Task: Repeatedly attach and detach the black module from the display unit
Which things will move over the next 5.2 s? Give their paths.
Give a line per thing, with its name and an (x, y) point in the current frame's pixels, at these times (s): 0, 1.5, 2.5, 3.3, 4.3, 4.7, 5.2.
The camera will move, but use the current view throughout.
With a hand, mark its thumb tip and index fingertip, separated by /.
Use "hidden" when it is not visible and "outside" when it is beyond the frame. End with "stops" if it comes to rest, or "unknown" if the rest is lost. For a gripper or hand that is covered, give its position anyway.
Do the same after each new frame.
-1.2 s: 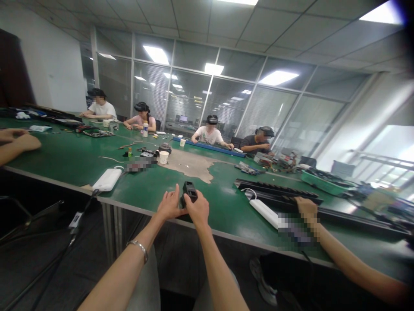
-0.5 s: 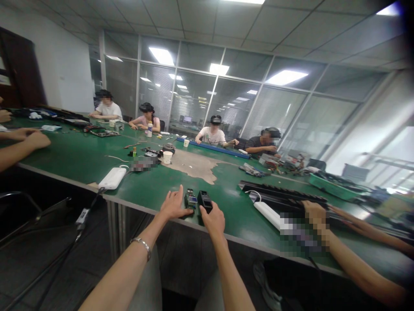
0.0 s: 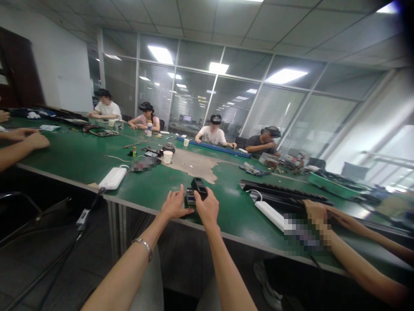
black plastic module casing: (199, 188) (192, 195) (210, 203) (193, 192) (192, 197) (193, 192) (211, 199)
right hand: (198, 192)/(206, 188) (190, 201)/(196, 201) (207, 208)/(220, 202) (191, 195)/(199, 195) (190, 202)/(197, 199) (191, 196)/(197, 193) (210, 202)/(216, 200)

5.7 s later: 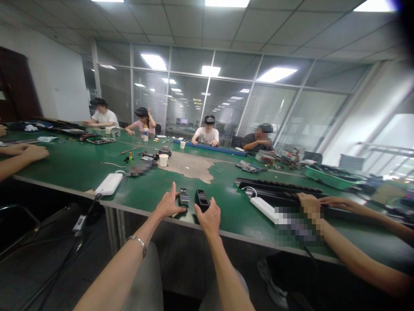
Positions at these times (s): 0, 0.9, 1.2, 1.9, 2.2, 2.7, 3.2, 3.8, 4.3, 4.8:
black plastic module casing: (202, 200) (191, 192) (187, 191) (184, 197) (184, 198) (185, 197) (204, 191) (203, 200) stops
left hand: (185, 210)/(174, 182) (185, 212)/(173, 181) (184, 211)/(173, 182) (179, 208)/(172, 182) (179, 208)/(173, 183) (181, 210)/(174, 182) (186, 214)/(178, 187) (187, 214)/(181, 191) (187, 216)/(178, 188) unknown
right hand: (198, 205)/(213, 198) (189, 194)/(196, 192) (185, 194)/(193, 192) (180, 202)/(191, 197) (180, 203)/(189, 198) (182, 201)/(190, 196) (203, 196)/(210, 192) (199, 203)/(214, 198) (199, 200)/(217, 197) (235, 207)/(226, 201)

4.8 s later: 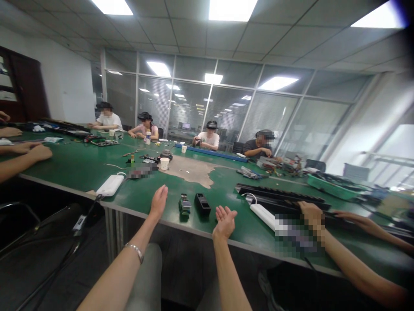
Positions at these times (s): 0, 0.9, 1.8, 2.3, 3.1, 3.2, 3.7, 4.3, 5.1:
black plastic module casing: (202, 205) (190, 197) (184, 201) (191, 190) (199, 204) (199, 203) (190, 196) (184, 199) (194, 189)
right hand: (234, 213)/(226, 206) (191, 199)/(196, 197) (182, 207)/(191, 206) (189, 195)/(194, 194) (197, 208)/(210, 203) (198, 208)/(209, 204) (190, 198)/(194, 199) (182, 203)/(190, 204) (193, 194)/(198, 193)

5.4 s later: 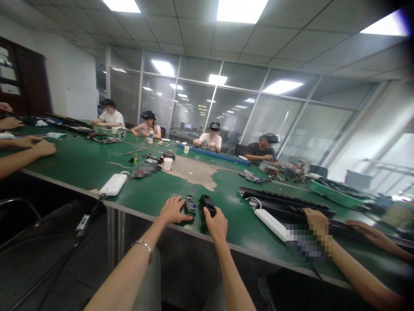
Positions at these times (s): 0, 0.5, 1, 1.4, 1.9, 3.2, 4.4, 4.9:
black plastic module casing: (208, 206) (205, 208) (194, 199) (191, 202) (190, 204) (204, 207) (190, 196) (188, 198)
left hand: (192, 220)/(187, 201) (193, 219)/(187, 202) (192, 219)/(187, 202) (190, 219)/(185, 198) (187, 217)/(185, 197) (192, 218)/(186, 197) (188, 216)/(184, 199) (188, 218)/(182, 193)
right hand: (208, 208)/(212, 208) (203, 212)/(211, 209) (194, 201)/(198, 202) (188, 205)/(197, 205) (188, 209)/(195, 208) (202, 212)/(213, 208) (187, 199)/(196, 201) (186, 201)/(194, 202)

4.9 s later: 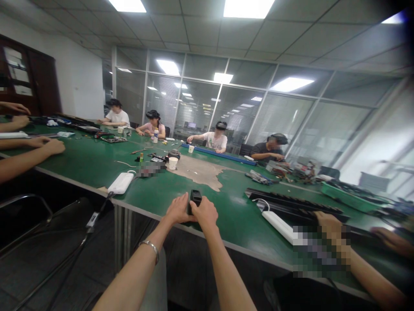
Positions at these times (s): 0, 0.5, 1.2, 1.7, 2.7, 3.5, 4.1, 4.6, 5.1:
black plastic module casing: (195, 199) (196, 203) (209, 196) (211, 207) (200, 196) (197, 203) (210, 201) (210, 207) (210, 208)
right hand: (193, 202)/(201, 203) (193, 208)/(202, 208) (207, 202)/(214, 199) (208, 211)/(220, 208) (198, 198)/(205, 199) (193, 207)/(203, 207) (209, 205)/(215, 204) (207, 212)/(221, 206) (208, 213)/(216, 209)

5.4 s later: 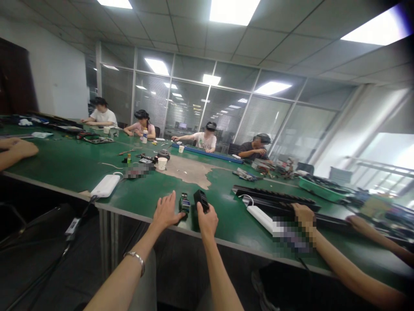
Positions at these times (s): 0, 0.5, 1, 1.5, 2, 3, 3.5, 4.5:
black plastic module casing: (201, 201) (187, 194) (184, 200) (183, 200) (188, 192) (199, 205) (191, 197) (184, 201)
right hand: (200, 203)/(204, 204) (185, 197)/(191, 198) (182, 201)/(189, 203) (180, 205)/(188, 202) (187, 197)/(191, 197) (198, 210)/(207, 206) (193, 199)/(196, 198) (181, 207)/(191, 202)

